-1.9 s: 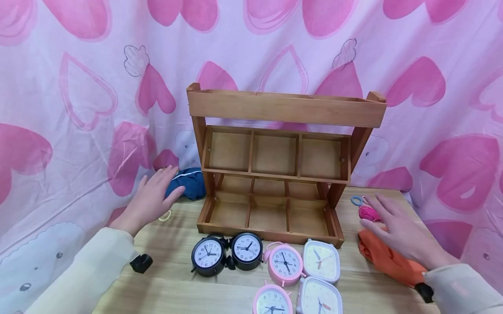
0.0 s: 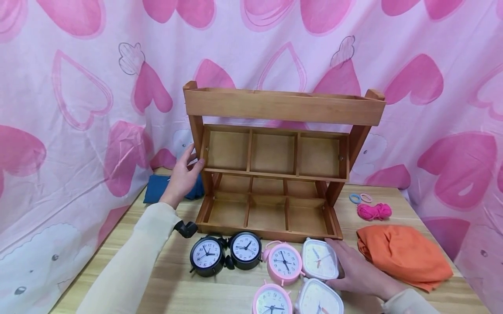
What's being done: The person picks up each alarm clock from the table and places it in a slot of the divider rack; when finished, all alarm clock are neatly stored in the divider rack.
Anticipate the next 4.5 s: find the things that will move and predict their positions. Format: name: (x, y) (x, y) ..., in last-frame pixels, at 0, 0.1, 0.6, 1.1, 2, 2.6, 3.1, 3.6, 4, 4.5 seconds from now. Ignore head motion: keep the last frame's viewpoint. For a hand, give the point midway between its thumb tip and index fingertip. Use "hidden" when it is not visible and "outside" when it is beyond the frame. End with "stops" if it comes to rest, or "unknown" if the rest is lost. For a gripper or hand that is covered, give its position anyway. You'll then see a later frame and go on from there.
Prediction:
white square alarm clock: (320, 259) (320, 259) (325, 258) (324, 228) (307, 216) (308, 218) (312, 216) stops
right hand: (325, 262) (326, 263) (329, 260) (329, 232) (313, 217) (316, 220) (322, 232) (315, 278) (311, 300) (311, 303)

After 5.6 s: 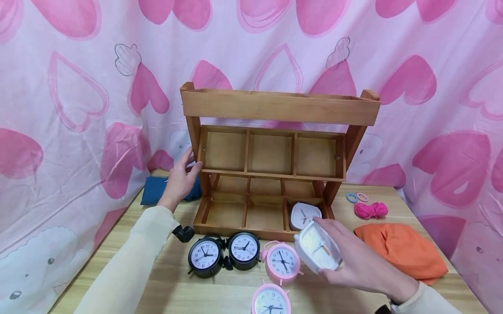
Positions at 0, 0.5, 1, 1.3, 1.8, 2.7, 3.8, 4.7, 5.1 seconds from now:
white square alarm clock: (317, 248) (297, 225) (278, 212) (271, 211) (265, 211) stops
right hand: (318, 246) (297, 223) (278, 210) (272, 210) (266, 211) (265, 214) (288, 235) (283, 266) (282, 264)

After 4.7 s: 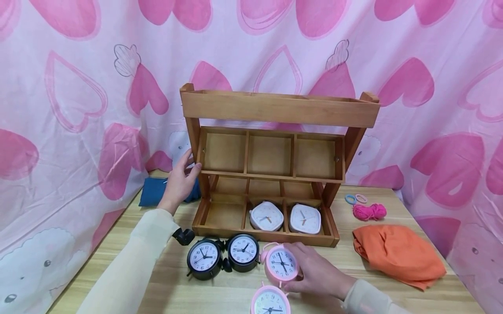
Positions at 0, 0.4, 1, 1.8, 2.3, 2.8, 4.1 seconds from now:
pink twin-bell alarm clock: (281, 263) (281, 264) (286, 262) (273, 232) (249, 215) (230, 208) (220, 213)
right hand: (283, 268) (282, 265) (285, 264) (274, 233) (248, 218) (229, 210) (222, 214)

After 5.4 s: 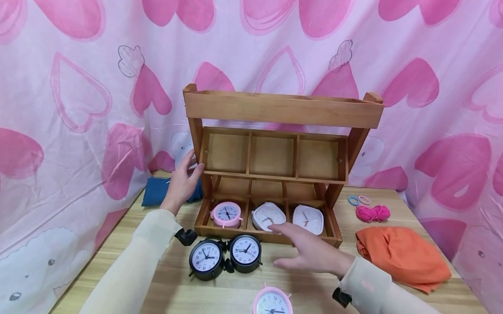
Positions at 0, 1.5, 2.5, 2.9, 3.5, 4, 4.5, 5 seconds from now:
pink twin-bell alarm clock: (272, 305) (272, 304) (299, 224) (321, 180) (333, 159) (326, 159) (322, 161) (322, 164)
right hand: (271, 246) (271, 312) (304, 227) (324, 182) (337, 159) (331, 160) (329, 162) (324, 169)

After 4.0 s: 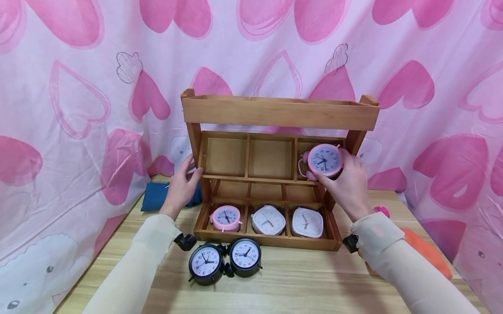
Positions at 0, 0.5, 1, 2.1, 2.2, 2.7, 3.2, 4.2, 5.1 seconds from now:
black twin-bell alarm clock: (244, 256) (244, 256) (244, 256) (244, 256) (244, 256) (244, 256) (245, 257) (256, 257) (267, 219)
right hand: (328, 161) (327, 164) (322, 171) (265, 237) (263, 243) (252, 255) (248, 261) (257, 259) (270, 221)

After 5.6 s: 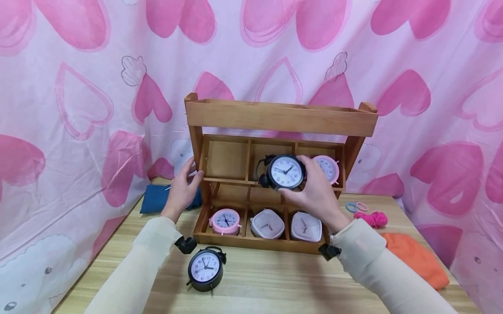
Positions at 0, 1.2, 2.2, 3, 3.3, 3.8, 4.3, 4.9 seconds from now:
black twin-bell alarm clock: (285, 173) (272, 161) (273, 167) stops
right hand: (288, 175) (276, 161) (272, 168) (251, 232) (247, 247) (231, 264) (217, 269) (210, 270)

